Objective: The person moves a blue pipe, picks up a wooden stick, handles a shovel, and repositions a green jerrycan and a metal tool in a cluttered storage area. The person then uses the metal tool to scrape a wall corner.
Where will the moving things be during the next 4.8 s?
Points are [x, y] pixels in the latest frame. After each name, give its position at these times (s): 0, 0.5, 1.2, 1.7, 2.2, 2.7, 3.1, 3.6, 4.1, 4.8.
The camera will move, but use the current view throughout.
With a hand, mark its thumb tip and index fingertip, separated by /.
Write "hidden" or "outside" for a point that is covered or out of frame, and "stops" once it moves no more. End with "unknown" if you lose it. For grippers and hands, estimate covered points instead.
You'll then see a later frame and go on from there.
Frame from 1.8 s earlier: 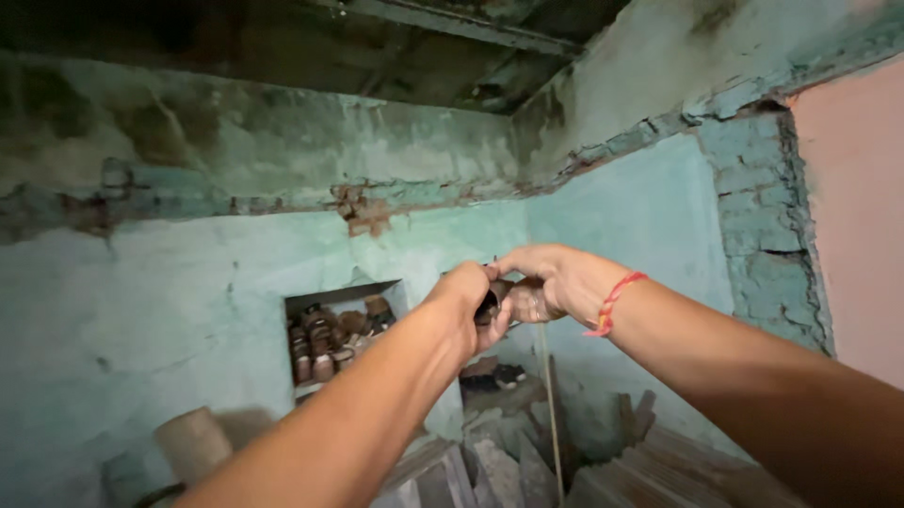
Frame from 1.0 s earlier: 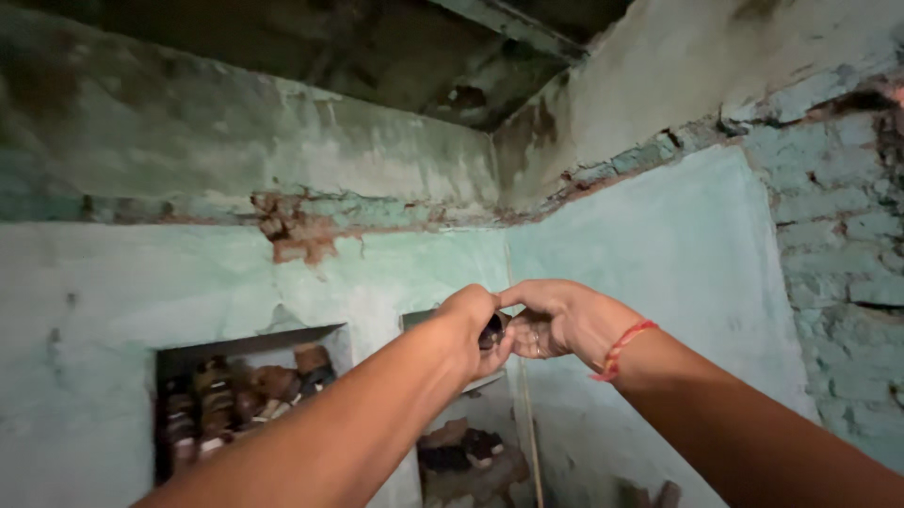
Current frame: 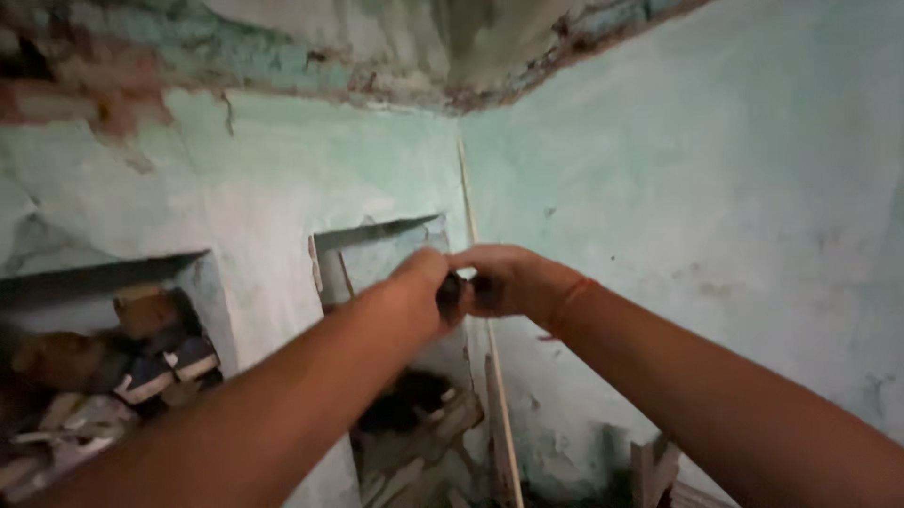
pair of curved metal sickles: [455, 291] [442, 283] [397, 280] [387, 273] [415, 269] [412, 284] [416, 290] [421, 302] [417, 296] [410, 292]
left hand: [446, 259]/[454, 273] [432, 255]/[438, 268] [392, 260]/[398, 269] [383, 259]/[389, 267] [414, 275]/[419, 281] [435, 285]/[438, 290] [448, 287]/[451, 292] [456, 307]/[459, 313] [456, 306]/[459, 311] [480, 265]/[485, 271]
right hand: [438, 263]/[443, 280] [435, 263]/[441, 276] [395, 261]/[400, 274] [383, 257]/[389, 266] [417, 270]/[415, 276] [430, 282]/[428, 287] [449, 285]/[450, 281] [461, 335]/[458, 330] [450, 326]/[458, 324] [487, 266]/[484, 267]

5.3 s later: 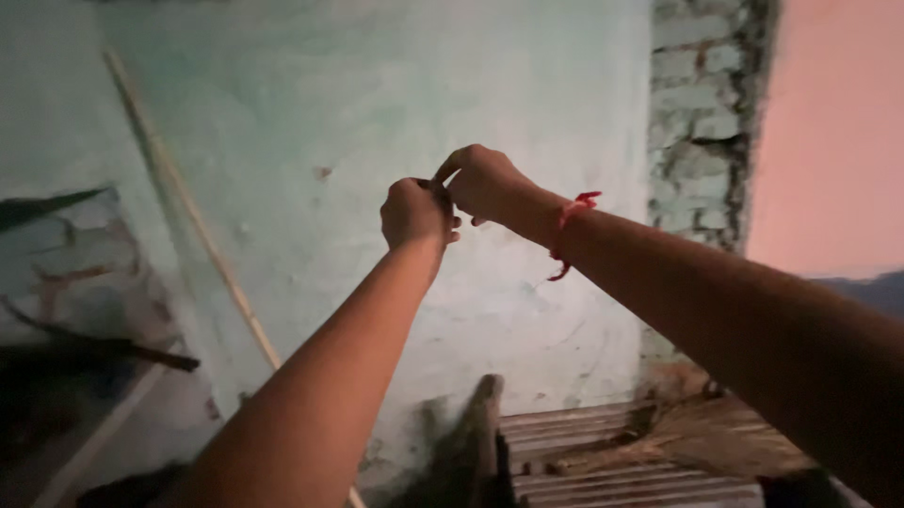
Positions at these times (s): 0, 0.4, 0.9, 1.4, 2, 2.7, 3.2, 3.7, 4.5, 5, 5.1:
pair of curved metal sickles: [85, 343] [85, 343] [85, 343] [85, 343] [85, 343] [75, 351] [79, 355] [86, 358] [93, 337] [60, 353] [61, 351]
left hand: [435, 188]/[450, 200] [531, 161]/[543, 181] [535, 151]/[544, 166] [336, 209]/[355, 224] [89, 291]/[95, 309] [104, 368]/[99, 383] [143, 367]/[142, 384] [168, 366]/[174, 372] [175, 295]/[181, 304] [166, 329]/[167, 340] [165, 330]/[166, 341]
right hand: [464, 194]/[437, 185] [544, 174]/[525, 165] [569, 160]/[548, 155] [375, 223]/[365, 207] [133, 291]/[141, 281] [142, 360]/[167, 349] [149, 370]/[197, 345] [192, 376]/[219, 380] [201, 315]/[208, 302] [175, 350]/[171, 345] [175, 350]/[175, 350]

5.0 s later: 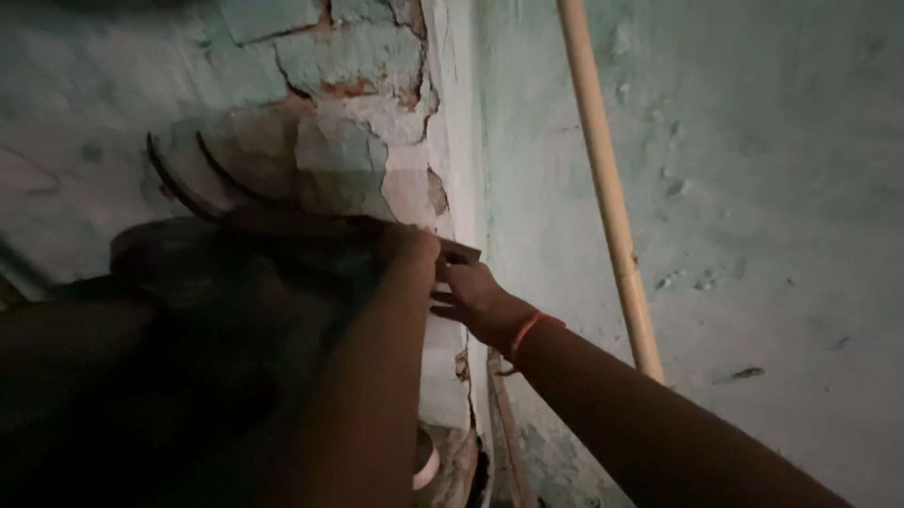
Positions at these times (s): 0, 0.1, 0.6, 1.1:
pair of curved metal sickles: [304, 226] [306, 223] [313, 223] [273, 233]
left hand: [423, 222]/[420, 238] [421, 223]/[418, 238] [458, 217]/[451, 233] [763, 111]/[709, 143]
right hand: [435, 266]/[428, 252] [434, 264]/[432, 260] [464, 251]/[450, 258] [791, 126]/[730, 143]

